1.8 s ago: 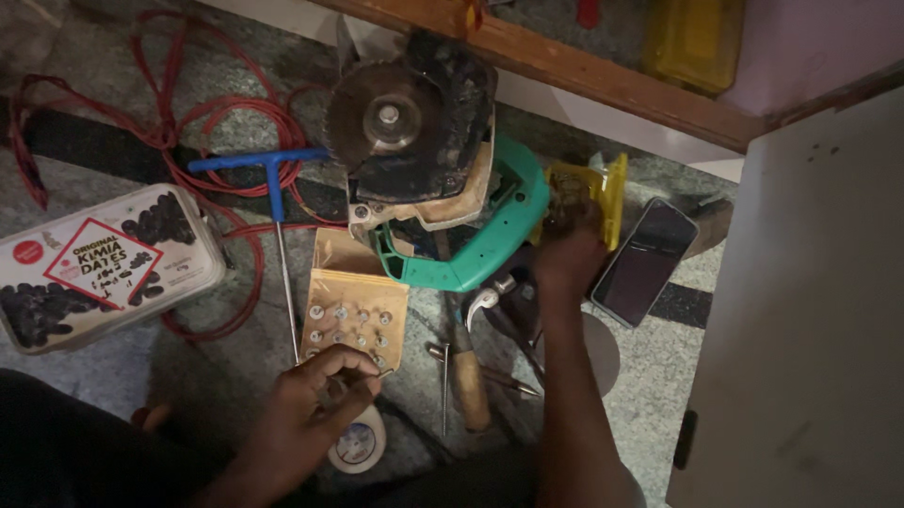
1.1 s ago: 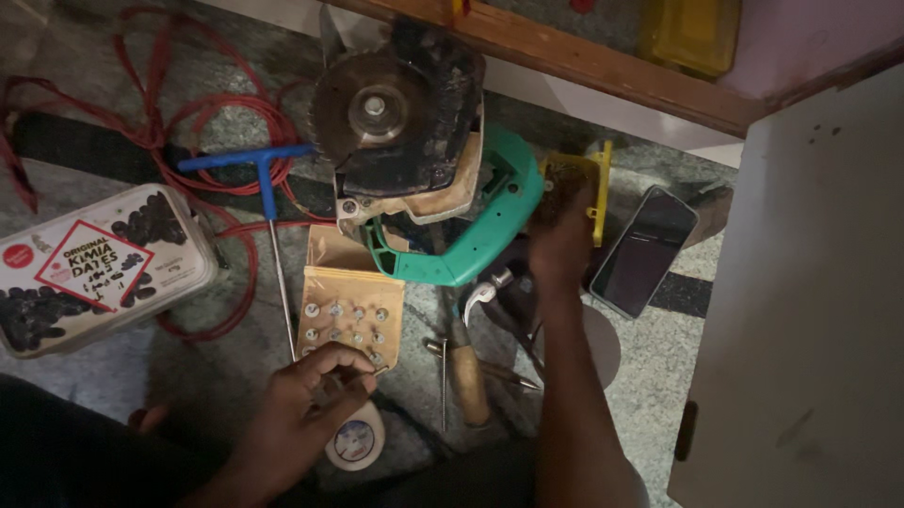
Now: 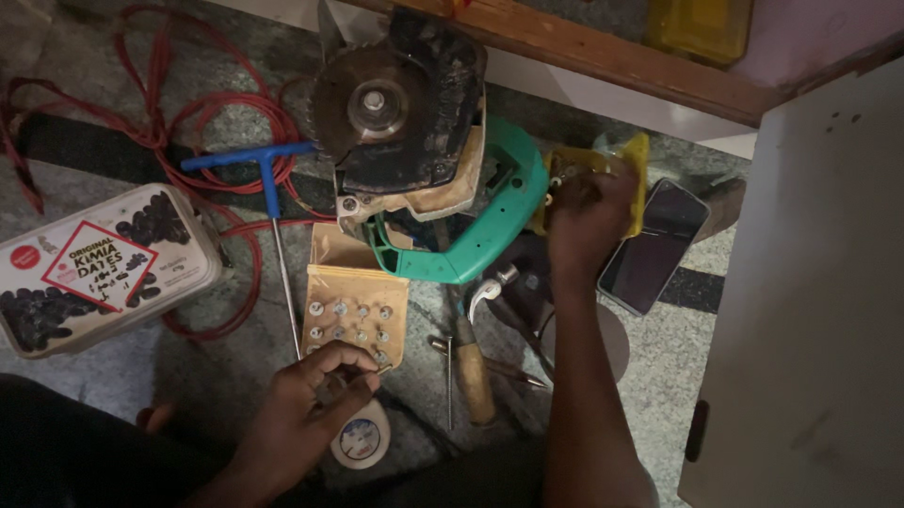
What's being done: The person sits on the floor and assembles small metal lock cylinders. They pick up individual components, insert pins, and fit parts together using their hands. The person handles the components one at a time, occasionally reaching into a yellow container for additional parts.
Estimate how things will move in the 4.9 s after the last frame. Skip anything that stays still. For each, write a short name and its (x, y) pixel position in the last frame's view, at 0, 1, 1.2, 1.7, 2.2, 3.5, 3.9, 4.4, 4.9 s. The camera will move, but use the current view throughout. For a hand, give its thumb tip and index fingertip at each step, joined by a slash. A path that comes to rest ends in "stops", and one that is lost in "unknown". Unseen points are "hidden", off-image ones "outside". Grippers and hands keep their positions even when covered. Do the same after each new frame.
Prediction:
small metal bolt with nuts (cylinder assembly): (379, 371) (380, 373) (380, 372) (380, 370) (377, 374) (377, 375) (378, 376) (376, 373) (365, 348)
left hand: (377, 384)/(377, 375) (372, 389)/(374, 382) (372, 389)/(375, 378) (370, 387)/(374, 377) (370, 390)/(371, 380) (370, 390)/(370, 378) (373, 390)/(372, 380) (369, 393)/(370, 376) (359, 363)/(364, 349)
right hand: (577, 182)/(604, 157) (599, 213)/(600, 145) (629, 208)/(626, 155) (597, 203)/(604, 173) (577, 206)/(588, 191) (609, 190)/(608, 182) (583, 217)/(584, 212) (583, 213)/(588, 217) (596, 212)/(609, 217)

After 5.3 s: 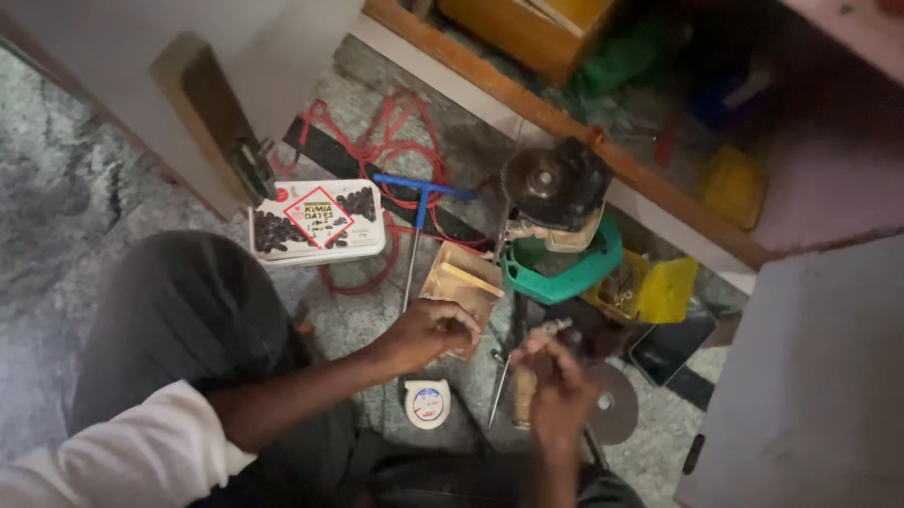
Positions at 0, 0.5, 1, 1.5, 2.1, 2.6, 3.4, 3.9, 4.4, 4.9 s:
small metal bolt with nuts (cylinder assembly): (474, 333) (473, 354) (477, 350) (468, 333) (473, 327) (481, 324) (481, 330) (484, 346) (476, 373) (476, 378)
yellow parts container with hinged lid: (636, 286) (636, 286) (636, 286) (636, 286) (653, 288) (659, 295) (653, 300) stops
left hand: (471, 341)/(476, 335) (473, 366)/(481, 355) (472, 362)/(480, 349) (470, 342)/(470, 333) (473, 335)/(475, 325) (481, 332)/(482, 324) (477, 339)/(481, 328) (482, 351)/(483, 340) (485, 391)/(485, 380) (491, 399)/(483, 391)
right hand: (540, 346)/(539, 332) (503, 373)/(504, 356) (496, 371)/(499, 354) (537, 371)/(528, 364) (636, 279)/(638, 288) (629, 287)/(636, 291) (636, 303)/(640, 305) (622, 326)/(622, 333) (502, 384)/(506, 376) (493, 389)/(493, 382)

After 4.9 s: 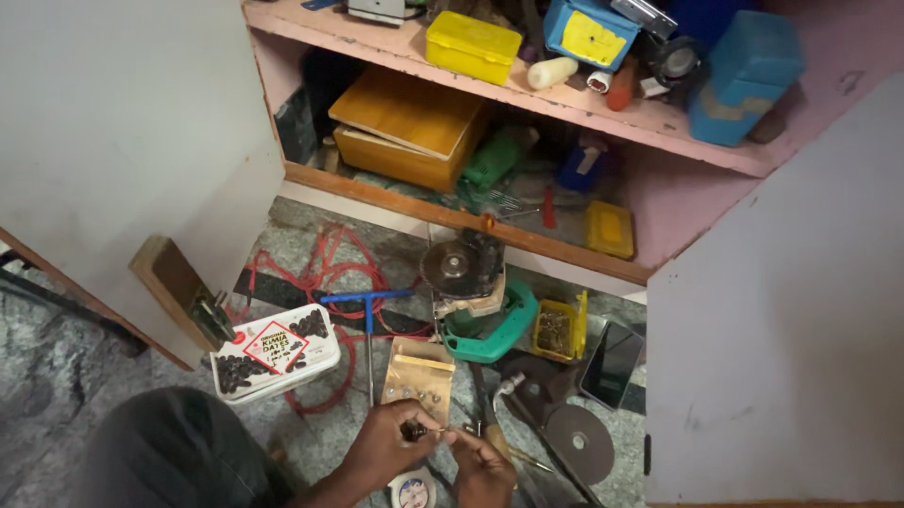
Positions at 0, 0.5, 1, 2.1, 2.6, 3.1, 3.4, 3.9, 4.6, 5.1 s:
small metal bolt with nuts (cylinder assembly): (429, 430) (434, 438) (434, 433) (445, 446) (430, 421) (429, 418) (434, 413) (432, 410) (429, 401) (426, 396)
left hand: (439, 439)/(432, 436) (438, 442)/(436, 439) (439, 442)/(444, 427) (447, 433)/(446, 429) (420, 405)/(432, 416) (426, 405)/(427, 413) (434, 415)/(432, 408) (433, 415)/(430, 406) (428, 406)/(431, 370) (419, 402)/(424, 371)
right hand: (452, 439)/(451, 434) (448, 445)/(456, 434) (452, 445)/(452, 435) (475, 449)/(465, 438) (462, 434)/(460, 421) (446, 426)/(445, 412) (441, 422)/(442, 408) (442, 421)/(441, 409) (472, 399)/(448, 410) (481, 402)/(460, 390)

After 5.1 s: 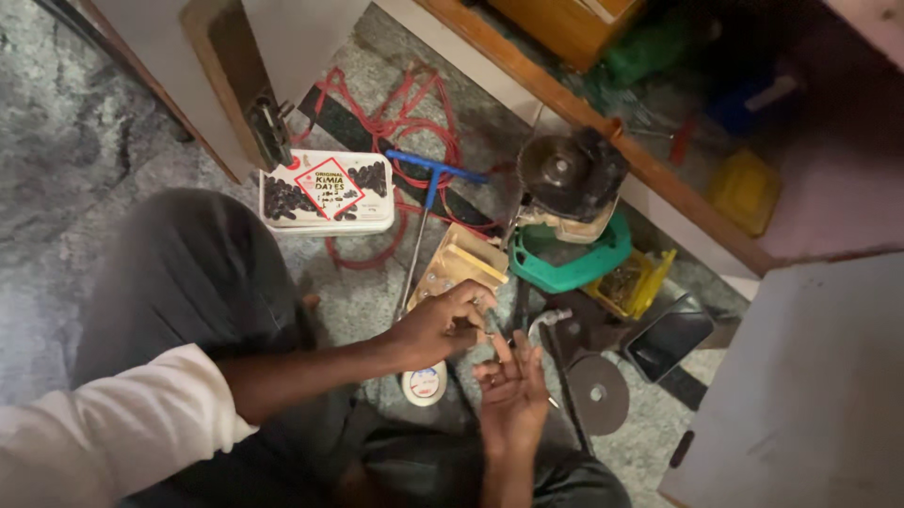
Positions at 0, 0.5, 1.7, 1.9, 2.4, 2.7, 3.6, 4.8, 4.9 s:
small metal bolt with nuts (cylinder assembly): (482, 330) (470, 315) (497, 339) (498, 338) (497, 327) (495, 325) (490, 318) (492, 343) (490, 345)
left hand: (475, 336)/(491, 305) (476, 321)/(483, 303) (480, 337)/(483, 326) (479, 337)/(481, 328) (476, 334)/(478, 323) (475, 333)/(477, 322) (473, 325)/(473, 317) (475, 348)/(479, 338) (474, 348)/(480, 338)
right hand: (539, 358)/(516, 334) (542, 365)/(516, 335) (520, 352)/(511, 348) (519, 351)/(511, 348) (544, 357)/(526, 335) (553, 360)/(526, 335) (563, 360)/(522, 331) (504, 353)/(498, 347) (505, 357)/(503, 343)

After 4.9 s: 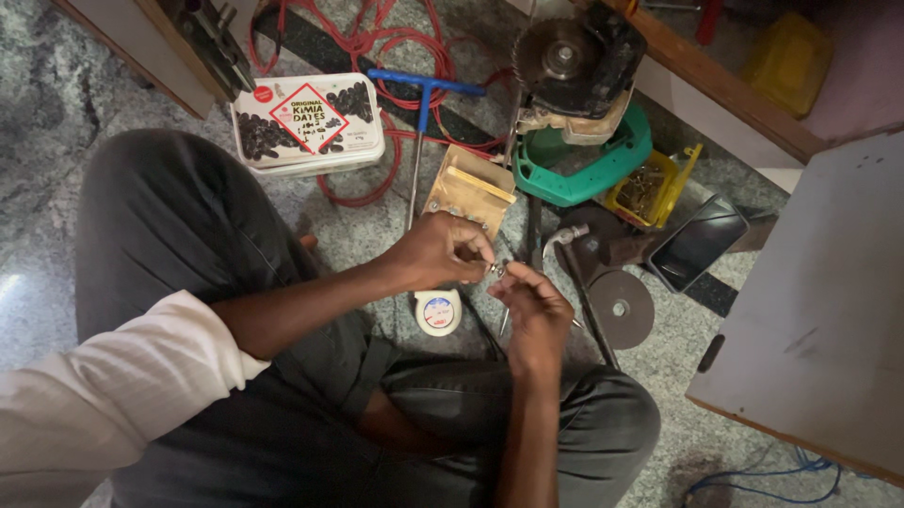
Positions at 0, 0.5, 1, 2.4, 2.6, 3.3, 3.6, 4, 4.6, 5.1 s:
small metal bolt with nuts (cylinder assembly): (499, 270) (499, 272) (499, 271) (498, 251) (494, 256) (481, 227) (506, 232) (510, 275) (494, 281) (488, 283)
left hand: (481, 274)/(487, 263) (482, 275)/(486, 262) (480, 276)/(486, 263) (475, 254)/(481, 250) (470, 258)/(476, 251) (465, 220)/(470, 219) (479, 236)/(492, 221) (487, 281)/(501, 269) (478, 288)/(492, 263) (483, 273)/(493, 270)
right hand: (515, 280)/(512, 266) (516, 277)/(521, 258) (518, 277)/(521, 259) (618, 193)/(621, 189) (616, 190)/(621, 186) (643, 203)/(652, 195) (598, 258)/(577, 252) (538, 286)/(530, 278) (508, 288)/(505, 280) (603, 275)/(608, 265)

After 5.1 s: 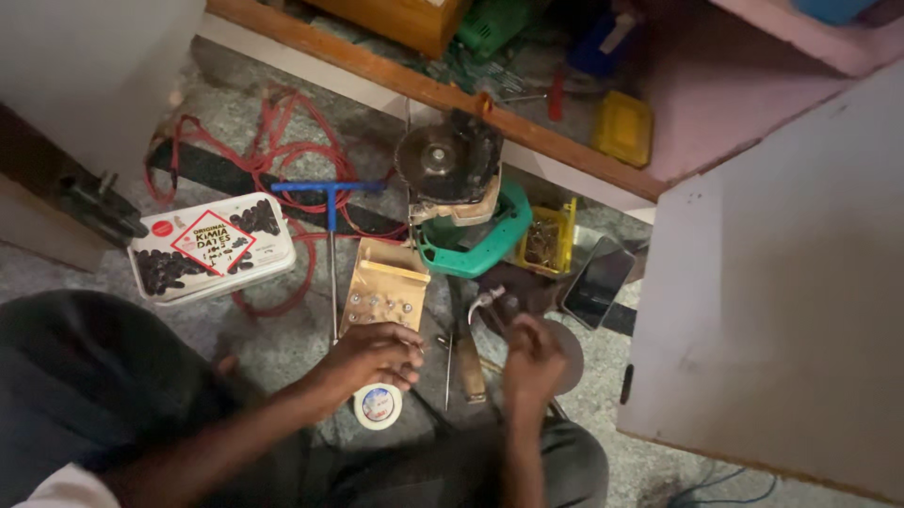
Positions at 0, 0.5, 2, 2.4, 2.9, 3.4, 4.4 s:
left hand: (407, 353)/(418, 346) (413, 365)/(414, 361) stops
right hand: (520, 327)/(521, 316) (512, 263)/(530, 236) (535, 246)/(538, 217) (542, 233)/(550, 215) (542, 244)/(552, 209) (548, 241)/(549, 207) (559, 230)/(555, 215)

